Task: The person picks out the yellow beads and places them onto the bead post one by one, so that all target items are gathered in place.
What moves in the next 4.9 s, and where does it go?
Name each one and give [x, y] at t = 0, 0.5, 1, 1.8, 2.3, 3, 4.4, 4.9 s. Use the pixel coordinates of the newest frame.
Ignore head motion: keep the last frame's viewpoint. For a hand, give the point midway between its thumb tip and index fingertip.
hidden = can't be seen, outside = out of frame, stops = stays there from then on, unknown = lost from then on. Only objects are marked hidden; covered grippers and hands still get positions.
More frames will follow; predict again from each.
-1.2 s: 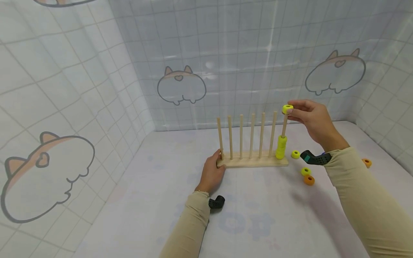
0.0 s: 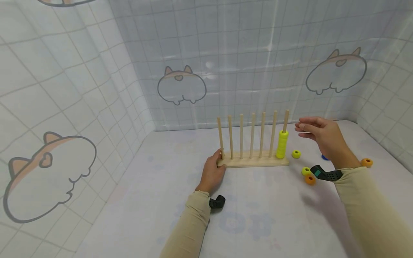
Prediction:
yellow bead: [307, 171] [307, 171] [307, 171] [307, 171] [307, 171] [306, 171] [307, 164] [310, 162]
right hand: [296, 122] [298, 136] [300, 144] [302, 157] [303, 165] [302, 170] [303, 163] [306, 159]

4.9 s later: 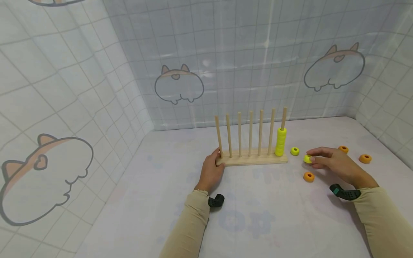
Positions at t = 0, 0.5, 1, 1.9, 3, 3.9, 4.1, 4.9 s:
yellow bead: [308, 159] [309, 159] [309, 158] [309, 155] [307, 153] [305, 152] [304, 151] [301, 149]
right hand: [304, 156] [305, 156] [305, 156] [305, 153] [302, 151] [301, 149] stops

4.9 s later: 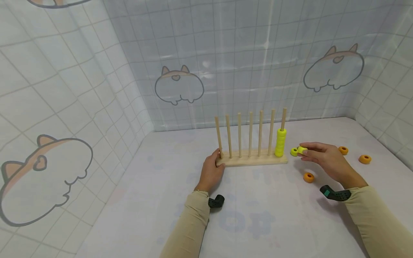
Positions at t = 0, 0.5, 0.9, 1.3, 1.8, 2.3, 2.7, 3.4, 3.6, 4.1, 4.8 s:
yellow bead: [301, 150] [301, 147] [300, 141] [298, 134] [296, 129] [295, 124] [294, 119] [294, 113] [293, 111] [292, 107] [289, 105]
right hand: [299, 148] [298, 146] [296, 140] [295, 133] [293, 127] [291, 121] [291, 118] [290, 111] [289, 109] [288, 105] [284, 103]

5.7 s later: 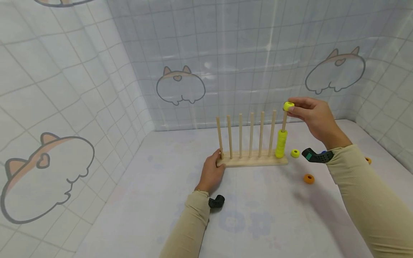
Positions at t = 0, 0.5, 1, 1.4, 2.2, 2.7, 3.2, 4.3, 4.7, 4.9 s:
yellow bead: [288, 106] [288, 106] [287, 106] [287, 107] [286, 108] [284, 129] stops
right hand: [284, 104] [284, 104] [283, 105] [283, 106] [283, 106] [285, 105] [288, 111] [295, 134] [295, 139] [294, 141]

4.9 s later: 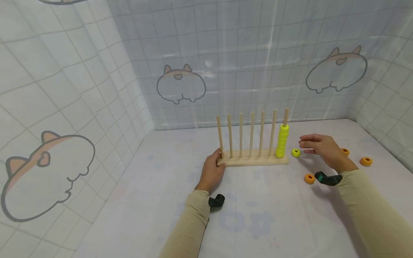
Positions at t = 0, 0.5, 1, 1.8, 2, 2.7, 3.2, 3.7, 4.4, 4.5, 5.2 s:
right hand: [295, 140] [294, 145] [293, 148] [292, 152] [292, 152] [292, 153] [292, 153] [292, 153] [294, 150] [294, 150] [292, 147]

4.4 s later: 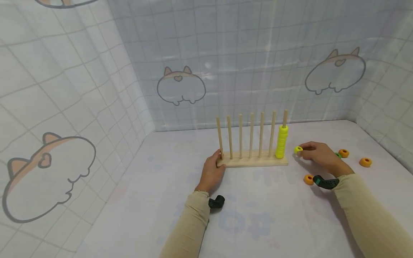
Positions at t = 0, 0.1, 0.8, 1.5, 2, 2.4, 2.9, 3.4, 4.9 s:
yellow bead: [298, 150] [297, 149] [297, 147] [296, 146] [295, 145] [295, 145] [294, 143] [295, 139] [298, 129]
right hand: [294, 151] [294, 151] [292, 148] [291, 145] [290, 144] [290, 143] [289, 141] [290, 138] [292, 127]

